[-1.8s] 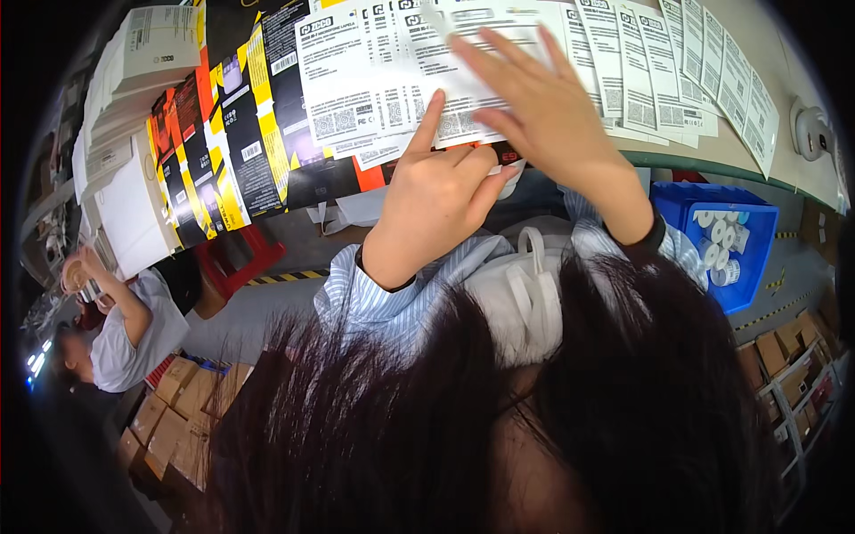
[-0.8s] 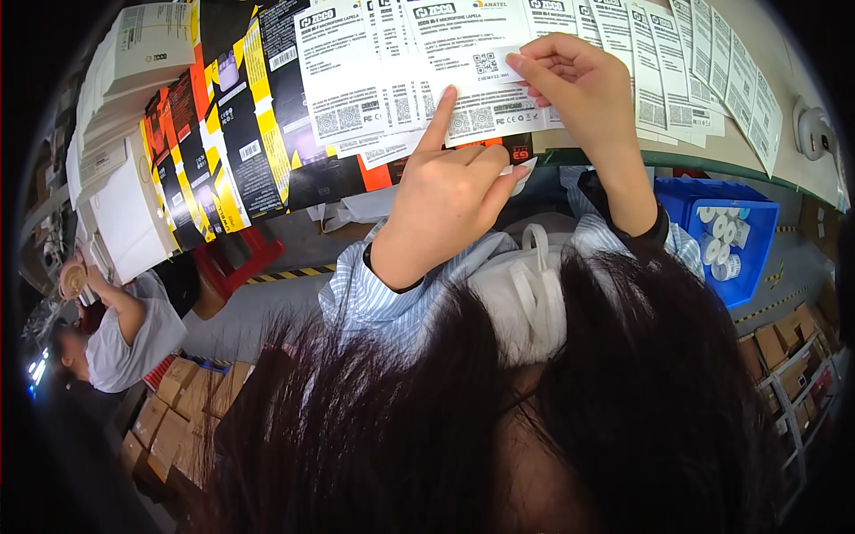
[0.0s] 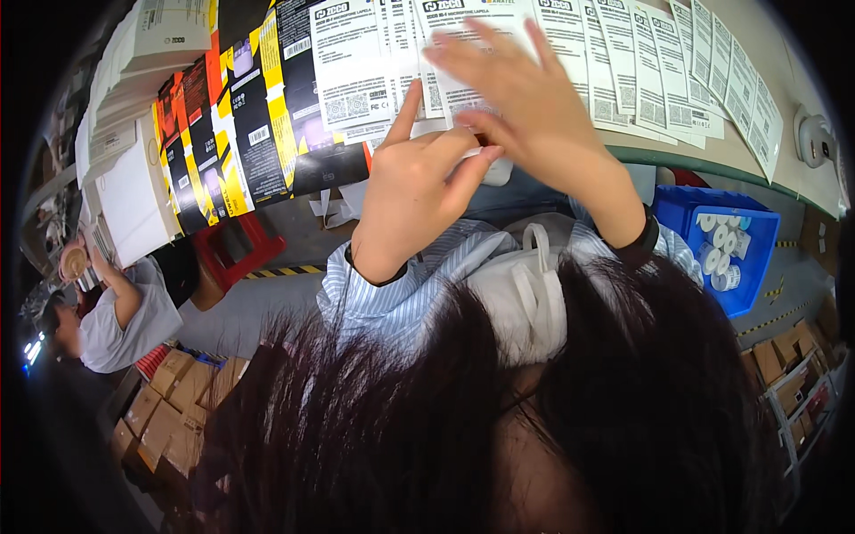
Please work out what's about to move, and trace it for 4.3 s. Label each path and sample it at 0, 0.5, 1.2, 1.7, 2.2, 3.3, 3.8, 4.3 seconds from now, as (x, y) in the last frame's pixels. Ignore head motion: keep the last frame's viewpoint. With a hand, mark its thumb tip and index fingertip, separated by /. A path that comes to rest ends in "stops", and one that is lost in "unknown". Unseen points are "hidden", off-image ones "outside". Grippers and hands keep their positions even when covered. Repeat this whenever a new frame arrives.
strip of QR code labels: (493, 166) (507, 147) (488, 130) (499, 140) (564, 133) (526, 169) stops
white printed sleeve: (481, 56) (539, 58) hidden hidden hidden hidden hidden hidden
white printed sleeve: hidden hidden hidden hidden (477, 44) (503, 52) (510, 50) (510, 50)
QR code sticker: hidden hidden hidden (504, 105) (645, 42) (545, 1) (539, 28) (533, 52)
QR code sticker: hidden hidden hidden outside (730, 2) hidden hidden hidden
left hand: (492, 150)/(472, 154) (498, 141)/(482, 152) (449, 92)/(453, 106) (497, 113)/(504, 57) (585, 103)/(550, 98) (535, 147)/(503, 153) stops
right hand: (471, 106)/(444, 48) (549, 98)/(536, 46) (528, 143)/(573, 7) (533, 109)/(577, 8) (683, 62)/(730, 40) (568, 29)/outside (509, 45)/outside (552, 35)/outside

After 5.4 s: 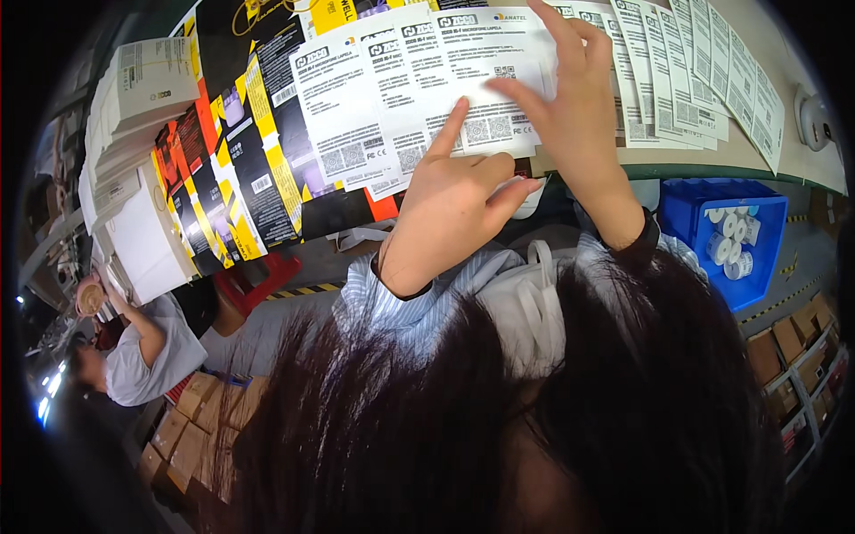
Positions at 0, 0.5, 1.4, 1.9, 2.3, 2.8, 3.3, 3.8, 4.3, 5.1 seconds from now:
strip of QR code labels: (528, 200) (510, 208) (512, 207) (514, 210) (495, 217) (483, 186) (479, 207) (483, 197) (491, 180) (488, 186)
white printed sleeve: (497, 83) (549, 79) (548, 71) hidden hidden hidden hidden hidden hidden hidden
white printed sleeve: (427, 88) (427, 88) (427, 88) (427, 88) (512, 87) (517, 97) (517, 97) hidden hidden hidden
QR code sticker: hidden (508, 15) (480, 86) (476, 84) hidden hidden hidden hidden hidden hidden
QR code sticker: hidden hidden hidden hidden hidden hidden hidden (478, 160) (555, 30) (446, 98)
QR code sticker: hidden hidden hidden hidden hidden (489, 166) (576, 54) (506, 43) hidden hidden
left hand: (532, 185)/(502, 187) (514, 193)/(491, 193) (511, 194)/(489, 193) (510, 197)/(484, 200) (493, 196)/(470, 197) (471, 177)/(456, 185) (486, 185)/(472, 164) (479, 176)/(461, 167) (477, 170)/(446, 180) (481, 179)/(461, 182)
right hand: (511, 79)/(538, 10) (497, 113)/(497, 35) (497, 73)/(502, 71) (506, 65)/(529, 7) (489, 131)/(463, 64) (512, 174)/(505, 151) (551, 114)/(558, 57) (487, 166)/(512, 49) (575, 68)/outside (465, 92)/(491, 20)

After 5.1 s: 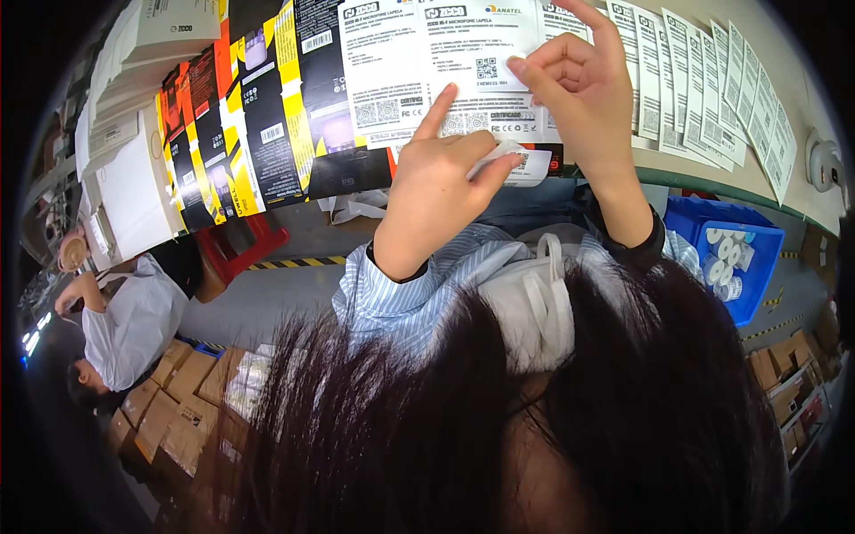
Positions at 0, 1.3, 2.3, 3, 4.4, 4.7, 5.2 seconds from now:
strip of QR code labels: (521, 166) (507, 179) (524, 176) (529, 178) (532, 178) (498, 154) (510, 157)
white printed sleeve: (484, 72) (496, 69) (567, 74) (572, 69) stops
QR code sticker: hidden (408, 30) hidden (493, 55) stops
left hand: (514, 158)/(493, 158) (496, 163)/(475, 161) (520, 170)/(503, 158) (523, 167)/(501, 164) (524, 166)/(501, 167) (484, 141)/(470, 148) (511, 150)/(479, 85)
right hand: (516, 68)/(551, 6) (462, 122)/(429, 54) (533, 69)/outside (517, 54)/(527, 57) (514, 43)/(550, 16) (540, 110)/(536, 74) (548, 119)/(553, 99)

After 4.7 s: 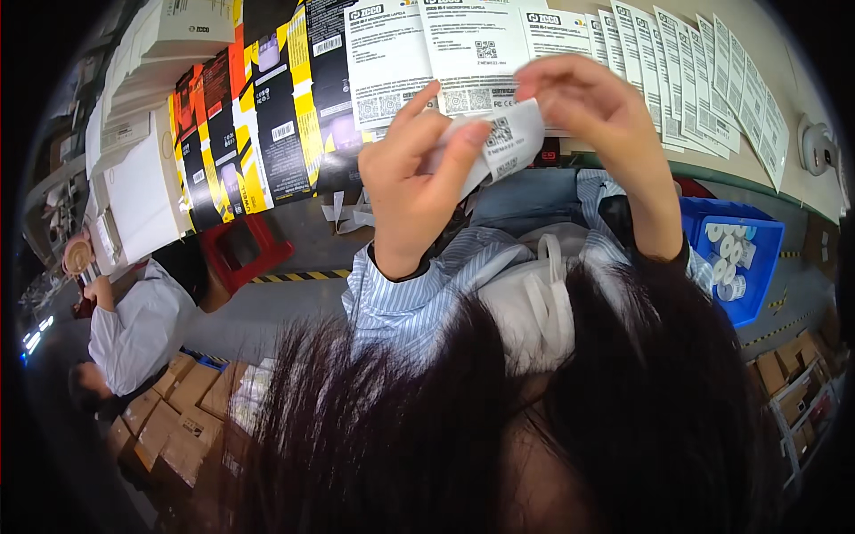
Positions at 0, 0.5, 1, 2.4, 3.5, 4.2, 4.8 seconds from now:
strip of QR code labels: (500, 142) (511, 143) (499, 142) (499, 196) (498, 197) (502, 197) (464, 191)
QR code sticker: hidden hidden (503, 117) (501, 63) (470, 77) (470, 72) (476, 68)
QR code sticker: hidden (503, 115) (515, 6) outside hidden hidden outside
left hand: (486, 129)/(474, 138) (512, 138)/(481, 79) (495, 120)/(485, 97) (508, 163)/(481, 167) (503, 170)/(482, 176) (505, 166)/(484, 172) (463, 158)/(440, 163)
right hand: (537, 99)/(532, 69) (544, 105)/(548, 88) (525, 120)/(547, 28) (526, 58)/(543, 2) (489, 67)/(504, 5) (499, 45)/outside (479, 94)/(473, 16)

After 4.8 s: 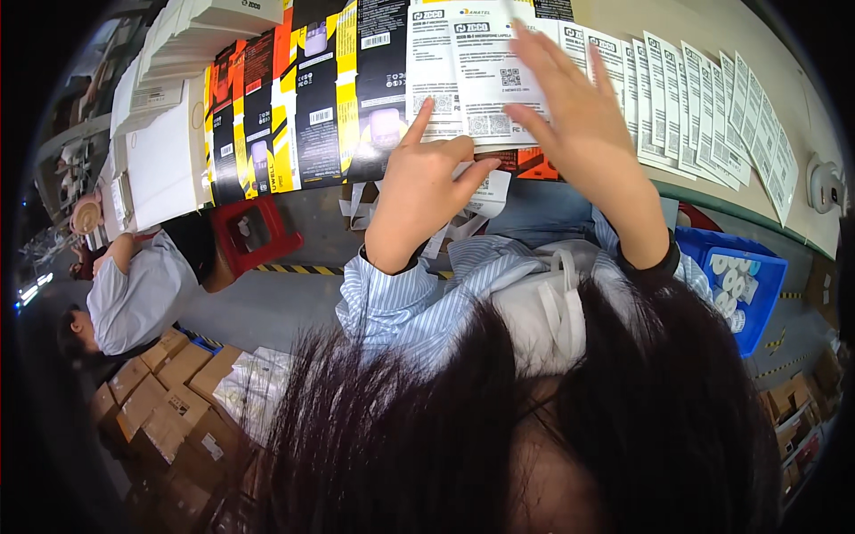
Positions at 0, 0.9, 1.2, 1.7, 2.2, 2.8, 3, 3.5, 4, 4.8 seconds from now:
strip of QR code labels: (488, 195) (517, 209) (516, 204) (518, 204) (515, 203) (490, 181) (482, 192) (473, 213) (591, 198) (602, 138)
white printed sleeve: (505, 80) (575, 58) (575, 58) (575, 58) hidden hidden hidden hidden hidden hidden
white printed sleeve: hidden (471, 87) (473, 89) (473, 89) (473, 89) (472, 91) (463, 95) (466, 105) (732, 100) (739, 115)
QR code sticker: (522, 13) (478, 75) (478, 79) (478, 83) (474, 80) (462, 89) (458, 96) (459, 107) (725, 91) (734, 113)
left hand: (490, 164)/(468, 166) (526, 194)/(496, 194) (525, 190)/(495, 192) (525, 189)/(495, 194) (524, 183)/(493, 188) (472, 159)/(460, 154) (464, 166)/(456, 162) (460, 168)/(453, 174) (581, 161)/(566, 160) (596, 62)/(606, 72)
right hand: (513, 105)/(517, 32) (493, 66)/(501, 66) (488, 70)/(495, 63) (489, 73)/(499, 69) (482, 62)/(525, 25) (508, 87)/(518, 52) (495, 109)/(511, 47) (500, 147)/(514, 78) (753, 145)/(785, 131) (750, 149)/(779, 145)

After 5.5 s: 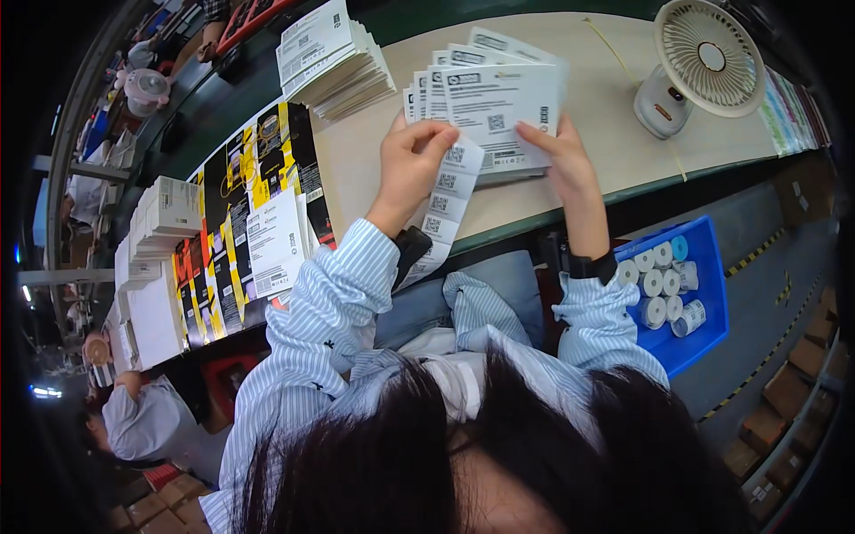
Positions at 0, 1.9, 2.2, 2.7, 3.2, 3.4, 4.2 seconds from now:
strip of QR code labels: (445, 203) (454, 208) (408, 200) (281, 298) (297, 289) (322, 283) (352, 264)
batch of white printed sleeves: (494, 113) (453, 140) (453, 49) (477, 44) (390, 76) (390, 76) hidden
small stack of white sleeves: (277, 243) (277, 243) (277, 243) (277, 243) (284, 243) (305, 231) (311, 225)
left hand: (447, 133)/(450, 138) (451, 176)/(450, 177) (396, 166)/(394, 171) (228, 281)/(237, 263) (260, 268)/(263, 251) (300, 266)/(295, 257) (328, 246)/(341, 247)
right hand: (513, 126)/(535, 96) (483, 148)/(500, 109) (468, 31)/(471, 22) (493, 32)/(515, 8) (287, 253)/(301, 210) (321, 245)/(342, 200) (377, 249)/(376, 239)

